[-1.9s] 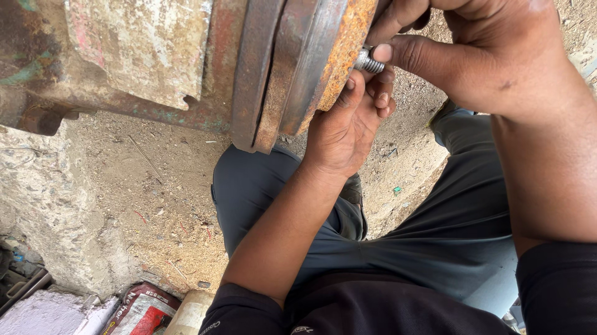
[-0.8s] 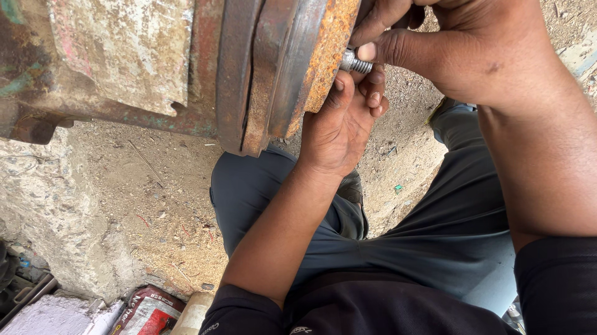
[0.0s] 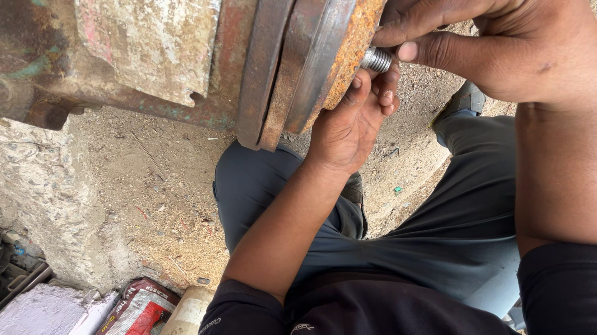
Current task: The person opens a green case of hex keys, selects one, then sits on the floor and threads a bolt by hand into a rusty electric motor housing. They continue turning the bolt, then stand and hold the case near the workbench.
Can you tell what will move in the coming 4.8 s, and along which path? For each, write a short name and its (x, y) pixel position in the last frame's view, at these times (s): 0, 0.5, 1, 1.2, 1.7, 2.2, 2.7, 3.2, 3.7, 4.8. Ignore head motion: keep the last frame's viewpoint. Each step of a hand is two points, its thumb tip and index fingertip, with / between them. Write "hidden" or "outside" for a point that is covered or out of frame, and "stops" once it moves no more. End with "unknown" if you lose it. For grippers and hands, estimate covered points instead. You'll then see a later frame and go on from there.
small metal shaft key: hidden hidden hidden hidden hidden (385, 18) (391, 10) outside outside hidden
left hand: (356, 76)/(373, 80) (349, 71)/(373, 72) (353, 61)/(377, 63) (362, 58)/(389, 59) (371, 52)/(400, 58) (378, 45)/(404, 57) (375, 41)/(405, 51) (345, 31)/(382, 8) (324, 52)/outside unknown
right hand: (406, 45)/(391, 37) (407, 58)/(384, 38) (404, 47)/(384, 35) (394, 42)/(378, 30) (407, 44)/(379, 18) (406, 47)/(382, 10) (408, 8)/outside outside outside unknown

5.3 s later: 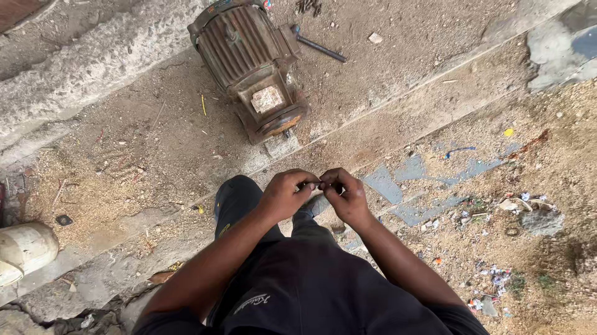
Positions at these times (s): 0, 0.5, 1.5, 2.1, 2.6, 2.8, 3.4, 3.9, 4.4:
small metal shaft key: (315, 183) (310, 176) (298, 160) (282, 134) (290, 86) (297, 72) (315, 88) (312, 90) (265, 75)
left hand: (314, 186)/(318, 181) (336, 187)/(336, 183) (294, 160)/(292, 158) (286, 142)/(283, 139) (294, 93)/(300, 96) (297, 79)/(303, 80) (313, 94)/(317, 83) (311, 95)/(314, 88) (257, 84)/(266, 81)
right hand: (325, 185)/(323, 178) (401, 222)/(410, 203) (301, 169)/(301, 159) (283, 130)/(275, 122) (287, 84)/(277, 75) (298, 72)/(291, 61) (320, 90)/(316, 74) (317, 89)/(302, 81) (265, 77)/(260, 63)

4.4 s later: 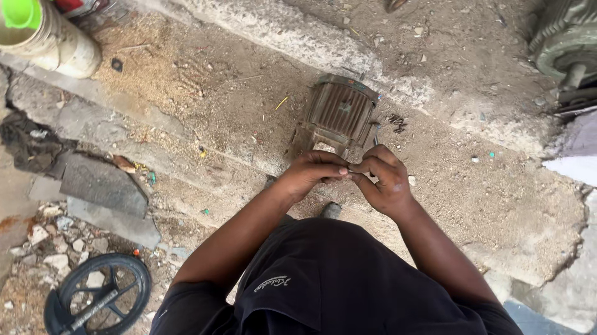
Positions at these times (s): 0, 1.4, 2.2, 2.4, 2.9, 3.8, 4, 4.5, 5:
small metal shaft key: (351, 172) (286, 159) (256, 154) hidden hidden hidden hidden hidden outside
left hand: (343, 171)/(346, 170) (287, 163)/(285, 161) (258, 149)/(268, 151) (280, 150)/(295, 153) (365, 152)/(365, 157) (573, 173)/(557, 175) outside outside outside
right hand: (350, 174)/(356, 170) (285, 165)/(286, 155) (258, 154)/(254, 148) (277, 153)/(270, 144) (359, 154)/(355, 145) outside outside outside outside

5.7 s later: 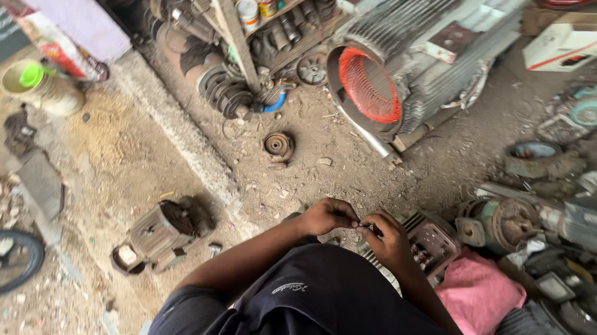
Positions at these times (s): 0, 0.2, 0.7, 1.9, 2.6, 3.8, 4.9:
small metal shaft key: (361, 225) (363, 207) hidden hidden hidden outside outside
left hand: (353, 225)/(355, 223) (355, 208)/(358, 208) (380, 141)/(380, 144) (596, 89)/(588, 98) outside outside outside
right hand: (360, 228)/(364, 221) (363, 209)/(366, 203) (385, 131)/(384, 125) outside/(596, 100) outside outside outside

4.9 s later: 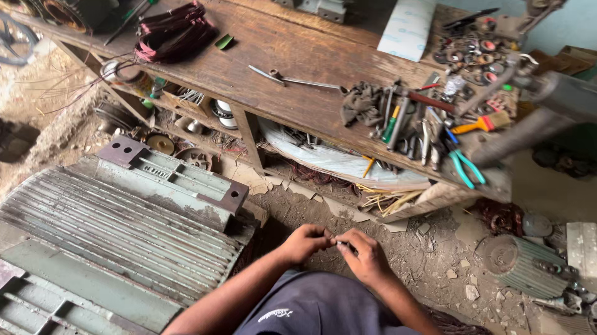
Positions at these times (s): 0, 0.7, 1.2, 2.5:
small metal shaft key: (338, 242) (336, 191) (355, 171) hidden
left hand: (331, 242)/(332, 244) (329, 196)/(331, 198) (348, 175)/(348, 180) (330, 206)/(332, 205)
right hand: (340, 245)/(339, 239) (339, 190)/(339, 186) (361, 170)/(360, 164) (342, 197)/(342, 191)

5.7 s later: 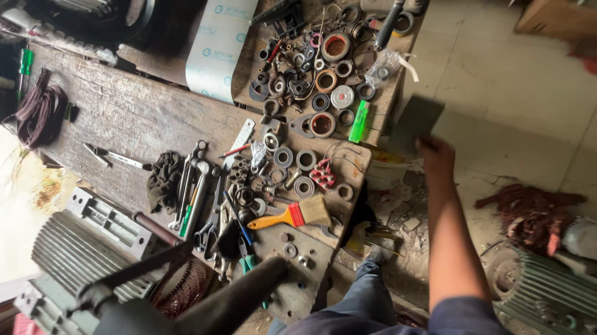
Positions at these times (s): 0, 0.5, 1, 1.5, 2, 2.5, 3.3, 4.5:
small metal shaft key: hidden (410, 273) (310, 321) (223, 329) (197, 302) (140, 309) hidden hidden
green case of hex keys: (413, 126) (397, 257) (297, 306) (209, 320) (187, 306) (150, 297) (66, 295) (101, 278)
left hand: (216, 327)/(184, 313) outside (222, 320)/(254, 315) (176, 303)/(214, 294) (148, 298)/(187, 280) (130, 278)/(166, 260) (46, 284)/(64, 264) (86, 257)/(95, 245)
right hand: (413, 133)/(415, 128) (409, 278)/(404, 267) (315, 332)/(311, 319) outside/(222, 328) (201, 305)/(198, 301) (144, 313)/(138, 308) (74, 312)/(59, 309) (96, 307)/(86, 301)

